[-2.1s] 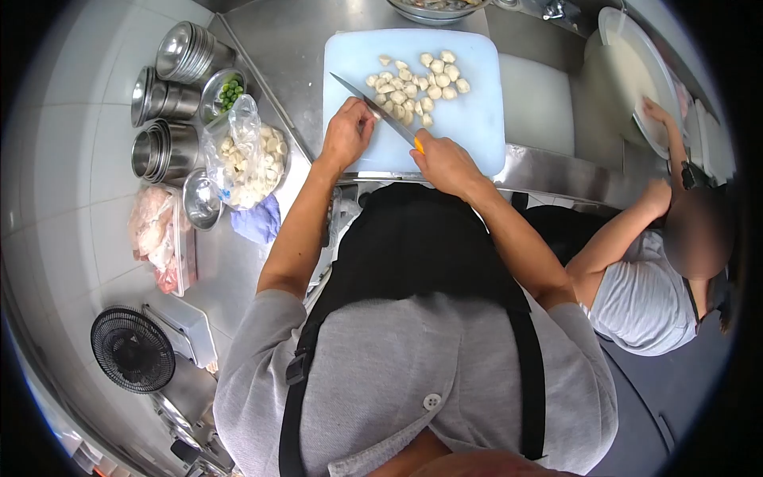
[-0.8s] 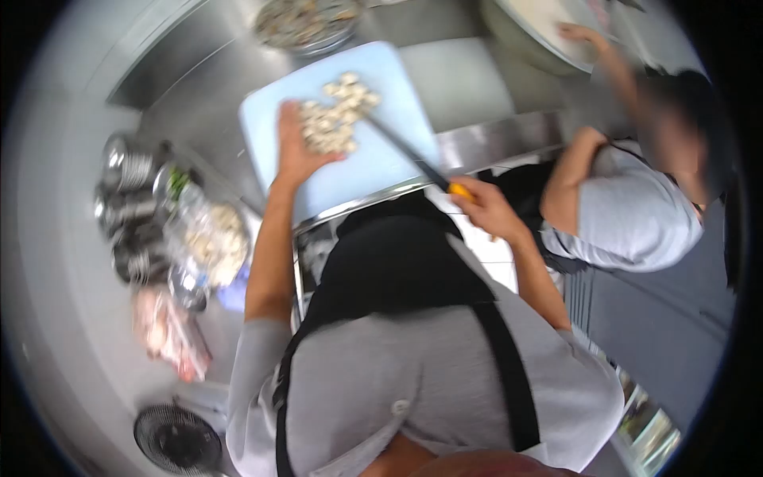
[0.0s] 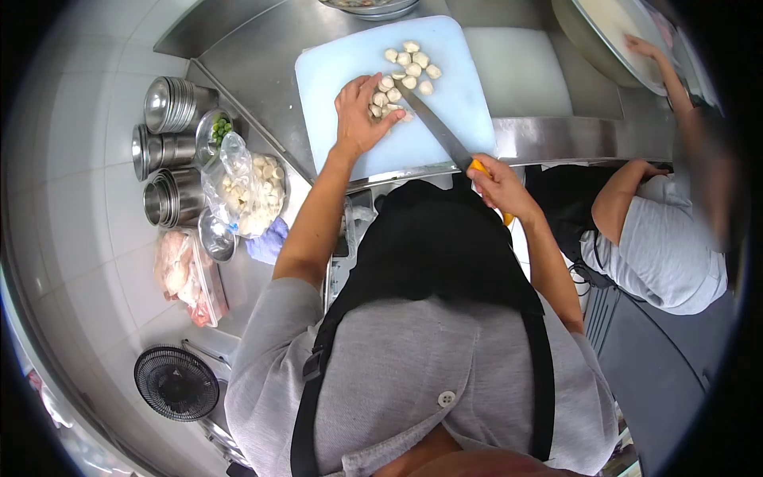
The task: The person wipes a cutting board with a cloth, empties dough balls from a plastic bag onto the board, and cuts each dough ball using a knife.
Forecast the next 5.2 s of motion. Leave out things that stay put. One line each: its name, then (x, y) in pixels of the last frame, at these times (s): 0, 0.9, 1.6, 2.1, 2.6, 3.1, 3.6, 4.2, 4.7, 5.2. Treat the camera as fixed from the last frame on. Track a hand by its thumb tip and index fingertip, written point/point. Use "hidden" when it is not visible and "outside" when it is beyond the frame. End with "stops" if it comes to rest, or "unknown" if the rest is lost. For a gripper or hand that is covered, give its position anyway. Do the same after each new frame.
knife with orange handle: (451, 143) (405, 131) (398, 116) (396, 112) (371, 114) (248, 186) (301, 141) (404, 109) (389, 112) (417, 109)
clear plastic bag: (240, 185) (240, 185) (240, 185) (240, 185) (240, 185) (240, 185) (246, 197) (237, 197) (258, 179) (230, 197)
handful of cut dough pieces: (385, 99) (363, 95) (363, 86) (364, 79) (333, 84) (217, 178) (221, 180) (225, 182) hidden hidden
left hand: (406, 118)/(382, 78) (391, 95)/(362, 75) (370, 79)/(362, 70) (371, 74)/(360, 66) (336, 78)/(321, 72) (214, 172)/(204, 172) (228, 174)/(228, 176) (183, 198)/(184, 196) (235, 144)/(225, 150) (197, 178)/(194, 168)
right hand: (469, 172)/(465, 162) (410, 149)/(410, 135) (403, 139)/(402, 126) (402, 131)/(400, 121) (378, 141)/(374, 125) (260, 198)/(259, 181) (321, 165)/(316, 146) (420, 141)/(417, 121) (412, 150)/(408, 127) (432, 147)/(430, 127)

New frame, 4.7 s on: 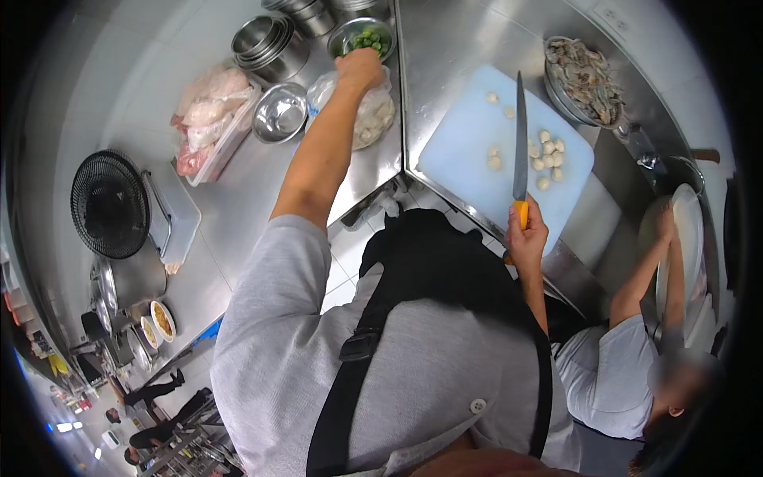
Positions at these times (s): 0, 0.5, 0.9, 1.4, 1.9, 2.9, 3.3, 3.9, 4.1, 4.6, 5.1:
knife with orange handle: (521, 173) (534, 188) (534, 191) (556, 244) (552, 238) (561, 218) (519, 196) (515, 201) (515, 204) (512, 204) (502, 189)
clear plastic bag: (361, 107) (358, 101) (344, 91) (365, 106) stops
white dough ball: (542, 184) (542, 184) (542, 184) (542, 184) (542, 184) (537, 180) (493, 164) stops
left hand: (380, 66)/(366, 61) (370, 61)/(369, 51) (283, 71)/(274, 51) (508, 166)/(501, 96) (529, 160)/(540, 154) (533, 185)/(540, 174) (491, 169)/(493, 154) (488, 169)/(487, 159) stops
right hand: (512, 210)/(520, 193) (521, 220)/(529, 205) (524, 222)/(531, 207) (542, 273)/(550, 263) (540, 271)/(547, 263) (549, 248)/(555, 237) (521, 227)/(525, 215) (520, 235)/(525, 222) (520, 238)/(525, 226) (517, 239)/(522, 231) (505, 220)/(512, 222)

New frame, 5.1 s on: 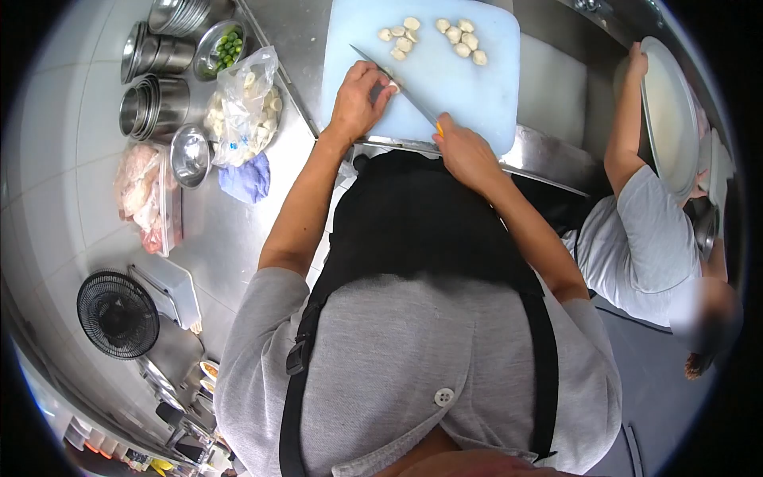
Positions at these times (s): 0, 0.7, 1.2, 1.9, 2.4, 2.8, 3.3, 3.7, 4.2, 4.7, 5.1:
knife with orange handle: (416, 106) (409, 114) (433, 87) (424, 93) (432, 70) (407, 93) (422, 89) (423, 104) (410, 96) (412, 87) (405, 98)
white dough ball: (442, 24) (444, 26) (393, 70) (391, 69) hidden hidden hidden hidden hidden hidden hidden
white dough ball: (453, 35) (453, 35) (453, 35) (453, 35) (453, 35) (442, 20) (396, 82) (393, 87) (392, 85) hidden hidden
left hand: (392, 89)/(384, 83) (465, 57)/(460, 43) (392, 76)/(389, 71) (389, 72)/(385, 70) (399, 45)/(400, 36) (441, 30)/(441, 17) (388, 83)/(386, 78) (387, 88)/(384, 86) (383, 85)/(381, 83) (403, 35)/(403, 29) (446, 44)/(449, 31)
right hand: (436, 136)/(447, 134) (422, 136)/(429, 128) (449, 116)/(459, 113) (442, 128)/(454, 126) (441, 104)/(453, 99) (424, 120)/(432, 114) (439, 120)/(449, 115) (441, 134)/(453, 131) (424, 127)/(435, 123) (424, 117)/(435, 112) (422, 128)/(431, 121)

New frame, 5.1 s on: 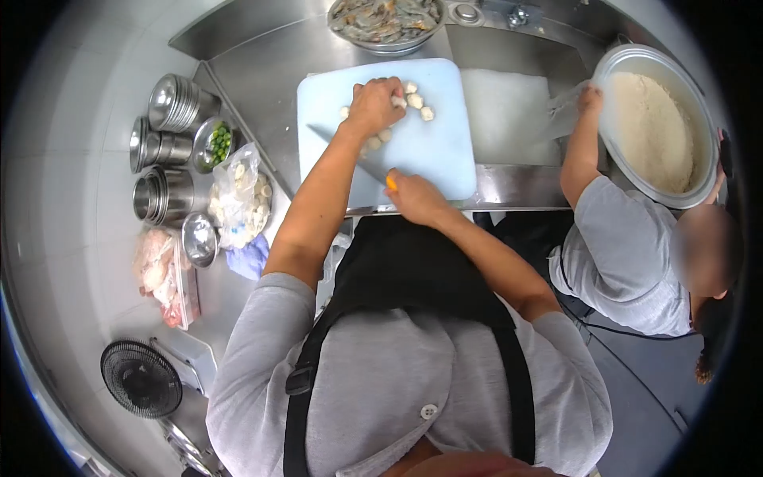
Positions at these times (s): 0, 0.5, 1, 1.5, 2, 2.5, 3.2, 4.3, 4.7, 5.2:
knife with orange handle: (368, 168) (378, 154) (377, 157) (377, 166) (368, 143) (365, 171) (379, 154) (363, 171) (375, 155) (369, 151)
white dough ball: (398, 101) (358, 148) (358, 152) (354, 155) (354, 150) hidden hidden hidden hidden hidden
white dough ball: (410, 87) (410, 87) (410, 87) (410, 87) (410, 87) (411, 86) (353, 144) hidden hidden hidden
white dough ball: (415, 100) (415, 100) (415, 100) (415, 100) (415, 100) (415, 100) (415, 100) (415, 100) (412, 113) (345, 138)
left hand: (394, 109)/(393, 97) (358, 158)/(352, 151) (350, 159)/(347, 157) (348, 158)/(344, 157) (347, 152)/(347, 149) (399, 94)/(412, 82) (347, 153)/(345, 148) (393, 104)/(405, 95) (406, 112)/(408, 100) (352, 144)/(348, 133)
right hand: (388, 192)/(396, 184) (396, 180)/(406, 172) (398, 183)/(409, 176) (399, 192)/(409, 185) (381, 166)/(393, 158) (379, 188)/(387, 180) (398, 180)/(409, 172) (377, 188)/(386, 180) (387, 175)/(394, 166) (382, 176)/(392, 167)

